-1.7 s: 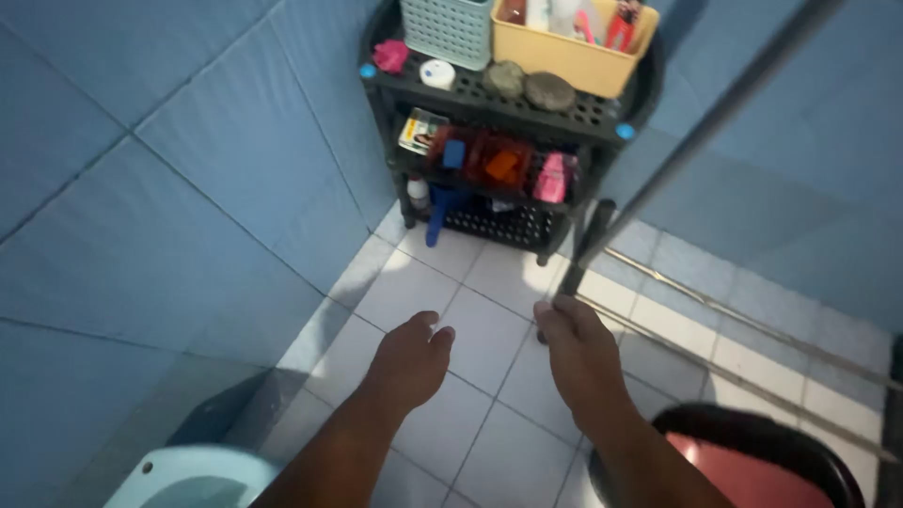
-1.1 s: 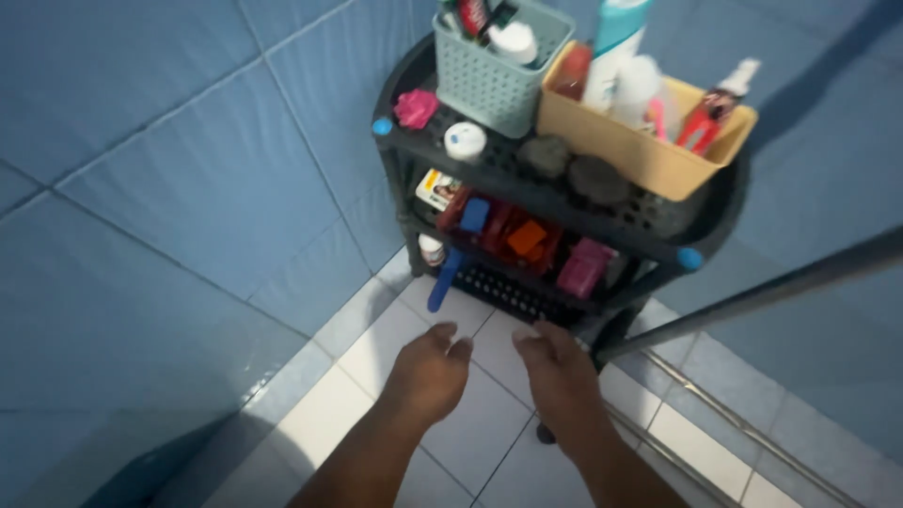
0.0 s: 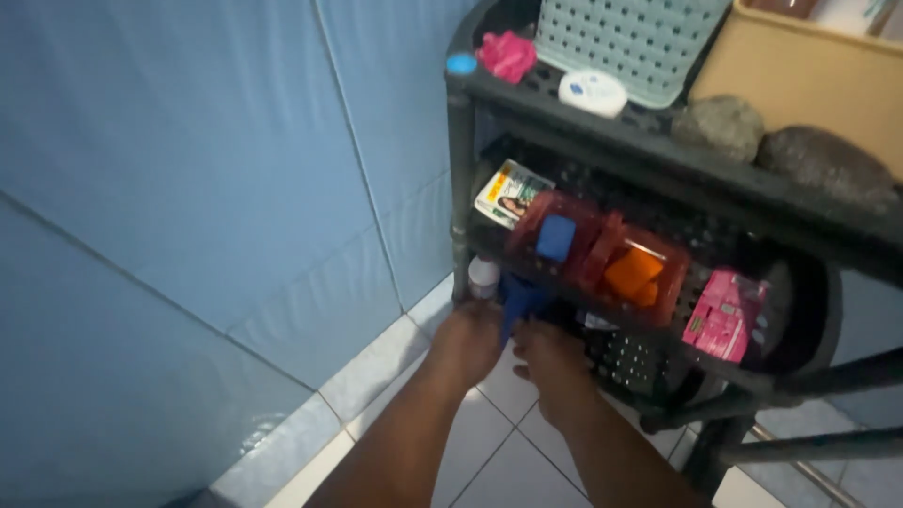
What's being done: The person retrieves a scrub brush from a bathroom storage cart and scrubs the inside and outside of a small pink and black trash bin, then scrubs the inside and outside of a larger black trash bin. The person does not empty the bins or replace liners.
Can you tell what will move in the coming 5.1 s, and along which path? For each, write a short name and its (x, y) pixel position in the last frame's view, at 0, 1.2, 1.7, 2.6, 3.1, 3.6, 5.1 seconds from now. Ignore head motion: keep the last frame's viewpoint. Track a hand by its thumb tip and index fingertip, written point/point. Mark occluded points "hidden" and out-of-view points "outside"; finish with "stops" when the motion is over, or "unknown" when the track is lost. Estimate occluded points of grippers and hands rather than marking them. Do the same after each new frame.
blue plastic water dipper: (522, 296) (532, 321) (528, 346) (485, 359) (446, 356) (424, 362) (472, 367)
yellow scrub brush: hidden hidden hidden (535, 445) (535, 445) (535, 445) (554, 420)
left hand: (496, 318)/(497, 323) (403, 319)/(455, 321) (391, 313)/(442, 320) (419, 341)/(424, 353) (417, 371)/(417, 373) (392, 373)/(386, 381) (439, 371)/(437, 378)
right hand: (518, 327)/(511, 328) (517, 355)/(513, 347) (509, 393)/(505, 380) (472, 458)/(462, 447) (457, 482)/(448, 472) (461, 423)/(476, 402) (561, 356)/(556, 367)

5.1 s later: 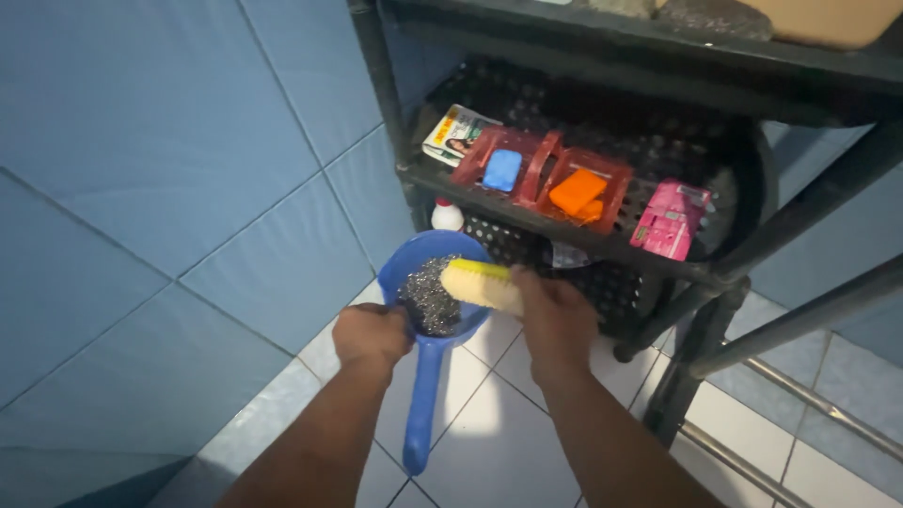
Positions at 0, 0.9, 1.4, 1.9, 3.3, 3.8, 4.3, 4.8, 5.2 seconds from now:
blue plastic water dipper: (435, 302) (478, 286) (487, 270) (515, 271) (516, 267) (522, 263) (519, 281) stops
yellow scrub brush: (484, 285) (501, 277) (498, 279) (502, 268) (509, 269) (513, 266) (549, 267) (605, 315) (711, 259)
left hand: (399, 311)/(400, 320) (448, 294)/(435, 295) (490, 276)/(486, 298) (484, 267)/(489, 282) (510, 290)/(484, 296) (515, 294)/(491, 292) (533, 303)/(512, 302) (530, 215)/(517, 228) (540, 195)/(507, 173)
right hand: (521, 271)/(521, 288) (527, 294)/(510, 302) (519, 292)/(507, 296) (513, 326)/(507, 321) (518, 312)/(520, 291) (523, 299)/(528, 279) (533, 285)/(518, 281) (556, 303)/(521, 312) (634, 262)/(590, 258)

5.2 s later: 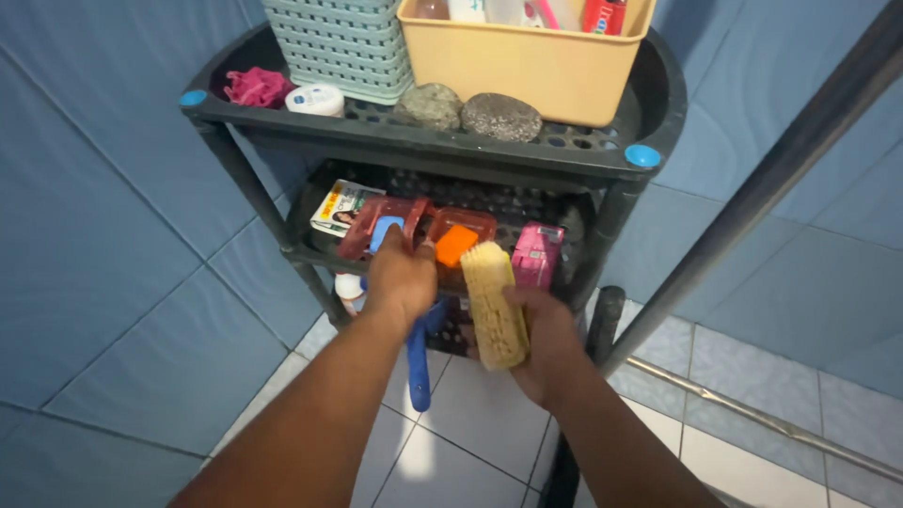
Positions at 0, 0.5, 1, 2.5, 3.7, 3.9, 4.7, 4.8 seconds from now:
yellow scrub brush: (494, 305) (501, 285) (512, 296) (484, 253) (501, 282) (501, 286) (501, 377) (515, 420)
red double soap dish with soaps: (420, 237) (435, 242) (425, 248) (421, 263) (430, 247) (431, 248) (454, 265) (454, 265)
left hand: (427, 242)/(397, 225) (432, 238)/(417, 228) (429, 233)/(434, 234) (416, 248)/(420, 256) (424, 214)/(433, 219) (416, 219)/(418, 222) (280, 315)/(355, 339) (262, 358)/(353, 379)
right hand: (513, 291)/(481, 293) (526, 280)/(492, 270) (536, 289)/(507, 278) (488, 276)/(492, 244) (533, 275)/(504, 275) (533, 274)/(500, 278) (549, 363)/(514, 369) (564, 413)/(521, 405)

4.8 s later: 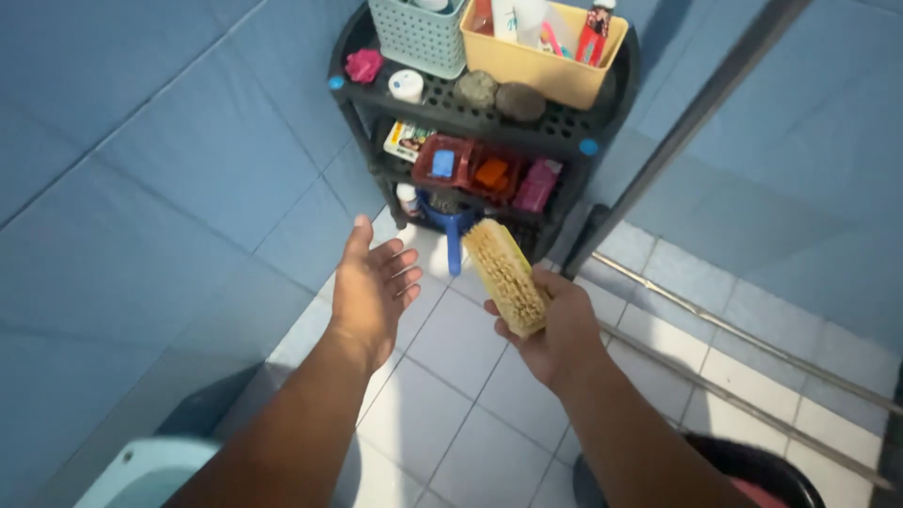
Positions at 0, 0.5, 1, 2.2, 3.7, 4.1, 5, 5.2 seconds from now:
yellow scrub brush: (506, 277) (586, 402) outside outside outside outside outside outside
pink and black swing bin lid: (734, 487) (734, 487) (734, 487) (663, 493) outside outside outside outside
left hand: (360, 222)/(406, 244) (416, 365)/(458, 359) outside outside outside outside outside outside
right hand: (536, 273)/(512, 269) (625, 406)/(583, 386) outside outside outside outside outside outside

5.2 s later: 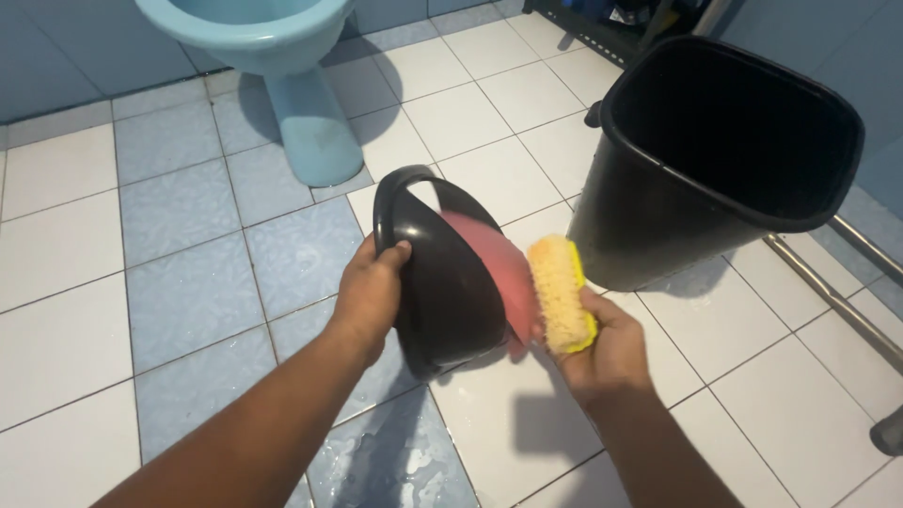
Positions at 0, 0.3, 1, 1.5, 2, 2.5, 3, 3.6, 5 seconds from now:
yellow scrub brush: (562, 294) (544, 290) (519, 316) (502, 313) (507, 301) (486, 304) (442, 311) (480, 262) (430, 262)
pink and black swing bin lid: (451, 275) (441, 269) (427, 293) (445, 286) (439, 291) (425, 289) (426, 295) (429, 304) (405, 299)
left hand: (402, 246)/(410, 233) (411, 271)/(426, 267) (361, 286)/(370, 279) (405, 287)/(402, 289) (394, 283)/(398, 293) (380, 287)/(386, 299) (378, 295)/(384, 311) (397, 300)/(402, 304) (351, 298)/(363, 312)
right hand: (588, 290)/(553, 280) (567, 285)/(536, 272) (543, 310)/(523, 295) (501, 329)/(515, 288) (499, 329)/(516, 283) (478, 335)/(497, 292) (444, 353)/(447, 296) (476, 290)/(493, 242) (429, 296)/(436, 255)

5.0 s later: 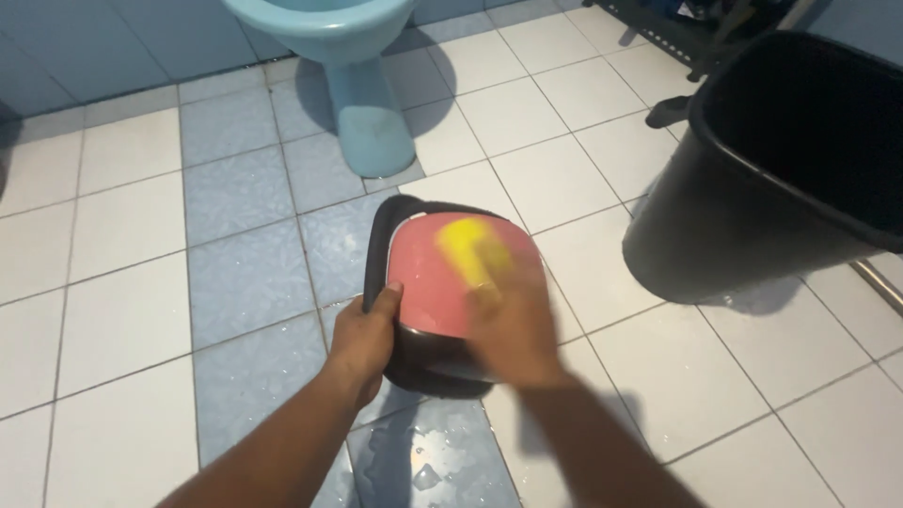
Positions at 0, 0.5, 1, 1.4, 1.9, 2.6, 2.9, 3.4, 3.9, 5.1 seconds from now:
yellow scrub brush: (477, 257) (405, 271) (440, 243) (545, 272) (554, 285) (535, 272) (439, 276) (451, 225) (479, 273) (515, 242)
pink and black swing bin lid: (446, 292) (457, 291) (450, 294) (451, 289) (448, 287) (446, 283) (465, 277) (475, 259) (450, 261) (411, 252)
left hand: (393, 287)/(403, 302) (389, 290)/(404, 293) (390, 283)/(404, 293) (393, 283)/(407, 292) (384, 281)/(396, 296) (388, 280)/(401, 292) (403, 276)/(416, 294) (427, 268)/(435, 286) (391, 247)/(407, 250) (348, 274)/(364, 275)
right hand: (474, 291)/(484, 250) (420, 299)/(417, 256) (435, 275)/(442, 247) (537, 291)/(563, 258) (543, 296)/(564, 271) (523, 284)/(550, 256) (444, 319)/(454, 269) (444, 256)/(458, 209) (477, 306)/(495, 263) (502, 258)/(529, 231)

